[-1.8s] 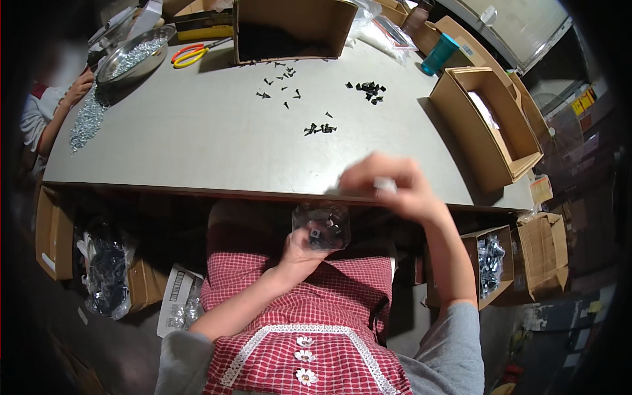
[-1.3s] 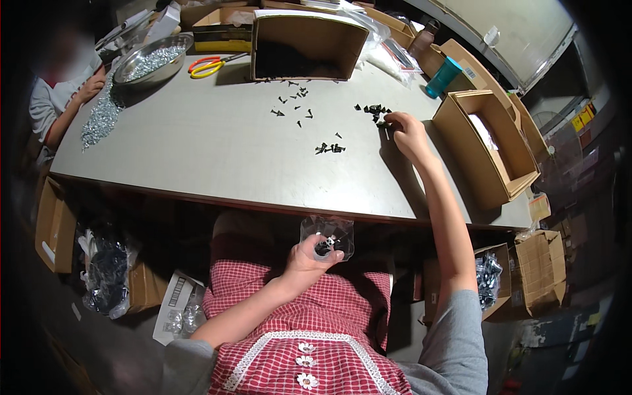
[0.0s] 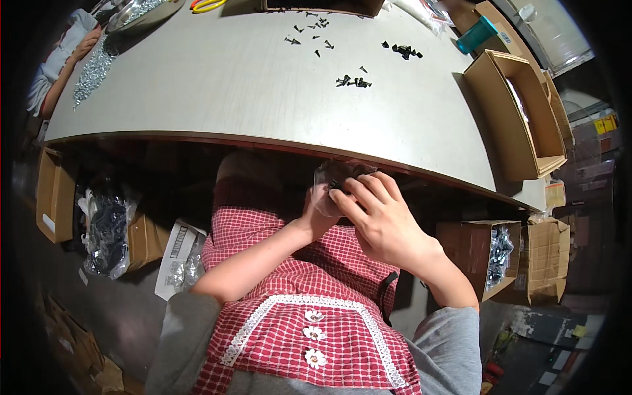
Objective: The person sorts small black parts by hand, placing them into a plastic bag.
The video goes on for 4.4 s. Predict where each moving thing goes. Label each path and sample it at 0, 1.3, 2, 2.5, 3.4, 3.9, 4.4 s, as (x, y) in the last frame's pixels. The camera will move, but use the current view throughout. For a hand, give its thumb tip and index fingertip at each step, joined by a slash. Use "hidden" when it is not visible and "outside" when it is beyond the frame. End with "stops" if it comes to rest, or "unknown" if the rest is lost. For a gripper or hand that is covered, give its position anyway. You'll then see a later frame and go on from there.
small clear zip bag: hidden hidden (297, 209) (304, 242) (343, 199) (334, 204) (339, 216)
left hand: (356, 196)/(353, 186) (355, 197)/(351, 192) (317, 218)/(311, 205) (339, 287)/(339, 238) (334, 208)/(338, 185) (323, 199)/(326, 192) (318, 200)/(325, 197)
right hand: (363, 224)/(342, 188) (363, 214)/(353, 172) (369, 228)/(353, 200) (335, 272)/(315, 251) (350, 212)/(359, 197) (339, 211)/(348, 192) (357, 223)/(362, 210)

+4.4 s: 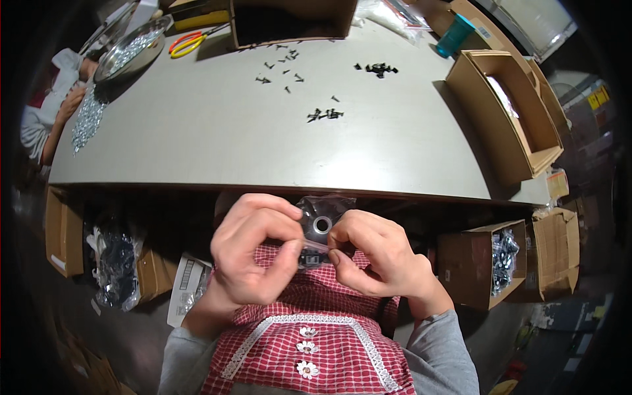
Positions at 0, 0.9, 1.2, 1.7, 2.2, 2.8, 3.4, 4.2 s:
small clear zip bag: (314, 254) (557, 214) hidden hidden hidden hidden hidden hidden
small clear zip bag: hidden hidden hidden hidden (513, 92) (368, 209) (352, 218) (359, 220)
left hand: (292, 240)/(296, 239) (299, 136)/(297, 119) (317, 138)/(318, 128) (325, 139)/(327, 135) (315, 144)/(318, 140) (371, 205)/(367, 191) (333, 199)/(332, 189) (347, 239)/(340, 239)
right hand: (334, 257)/(336, 246) (555, 224)/(551, 219) (563, 191)/(561, 185) (486, 114)/(489, 104) (516, 106)/(517, 107) (393, 207)/(392, 196) (375, 233)/(373, 234) (378, 228)/(389, 225)

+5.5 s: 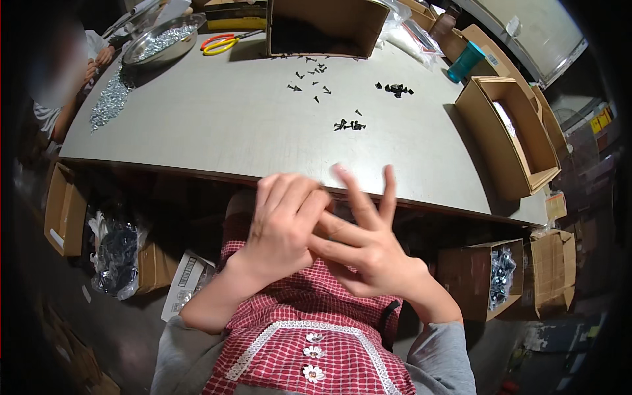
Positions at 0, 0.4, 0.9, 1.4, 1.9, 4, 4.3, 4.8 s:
bunch of black screws: (350, 125) (351, 125) (369, 144) (370, 145) (368, 146) (353, 147) (344, 161) hidden
left hand: (318, 225)/(326, 201) (318, 255)/(295, 233) (368, 244)/(355, 225) (361, 248)/(352, 229) (361, 236)/(350, 221) (355, 233)/(346, 218) (356, 234)/(351, 211) (356, 231)/(345, 221)
right hand: (331, 257)/(307, 239) (377, 141)/(360, 118) (391, 154)/(369, 131) (387, 159)/(366, 135) (387, 158)/(364, 134) (376, 158)/(344, 137) (364, 166)/(339, 152) (371, 119)/(350, 101)

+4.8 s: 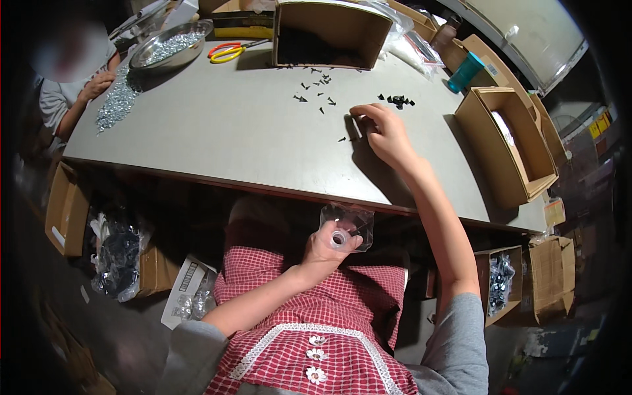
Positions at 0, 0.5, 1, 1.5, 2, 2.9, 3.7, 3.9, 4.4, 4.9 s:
bunch of black plastic clips: (399, 101) (399, 101) (399, 101) (399, 101) (399, 101) (402, 119) (404, 117) (406, 120) (411, 126) (405, 132)
left hand: (359, 238)/(348, 229) (363, 239)/(354, 232) (360, 233)/(353, 228) (360, 229)/(357, 220) (358, 241)/(344, 232) (347, 239)/(341, 239) (352, 237)/(346, 238) stops
right hand: (376, 130)/(355, 112) (374, 134)/(346, 124) (372, 181)/(347, 174) (408, 184)/(393, 184) (421, 136)/(410, 112) (414, 120)/(402, 106) (419, 127)/(398, 110) (418, 128)/(397, 116) (421, 133)/(398, 125) (407, 124)/(387, 109)

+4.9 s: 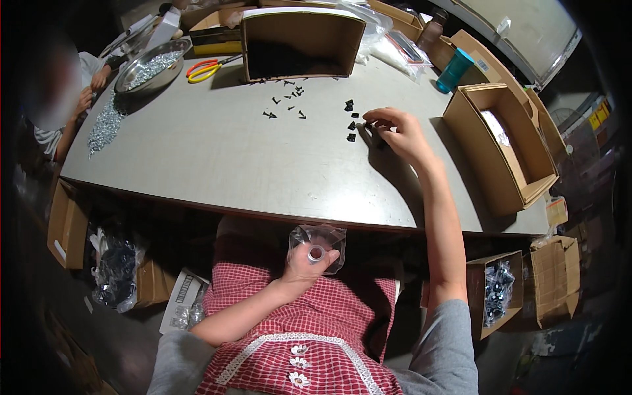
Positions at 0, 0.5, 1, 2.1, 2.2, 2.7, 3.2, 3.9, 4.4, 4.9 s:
small clear zip bag: hidden hidden (301, 260) (193, 141) stops
large clear bag of black parts: hidden hidden hidden hidden hidden (113, 276) (118, 266) (87, 273) (268, 358) (439, 49)
left hand: (335, 252)/(329, 251) (336, 252)/(330, 250) (309, 265)/(300, 259) (171, 195)/(148, 173) (155, 222)/(139, 205) (148, 262)/(144, 258) (121, 258)/(118, 257) (61, 241)/(70, 251) (211, 306)/(194, 280) unknown
right hand: (388, 132)/(366, 118) (383, 132)/(357, 121) (374, 130)/(362, 121) (346, 142)/(334, 134) (339, 156)/(324, 149) (354, 159)/(338, 148) (356, 155)/(335, 142) (291, 204)/(268, 197) (369, 251)/(366, 242) (470, 45)/(465, 42)

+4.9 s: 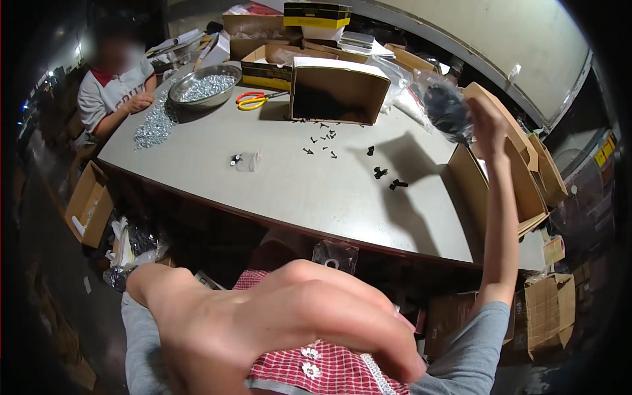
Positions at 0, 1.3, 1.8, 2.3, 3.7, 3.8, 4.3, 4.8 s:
large clear bag of black parts: (445, 109) (412, 139) (424, 140) (424, 140) (410, 133) stops
red and yellow scissors: (258, 99) (237, 110) (389, 127) (445, 135) (447, 179) (447, 180) (443, 178) (434, 173)
left hand: outside/(409, 348) (246, 99)/(235, 113) (405, 139)/(391, 124) (405, 146)/(398, 164) (414, 166)/(414, 170) stops
right hand: (471, 105)/(467, 102) (436, 148)/(438, 143) (385, 148)/(374, 140) (446, 131)/(442, 137) (434, 162)/(451, 192) (435, 166)/(454, 191) (430, 163)/(444, 195) (419, 150)/(427, 188)

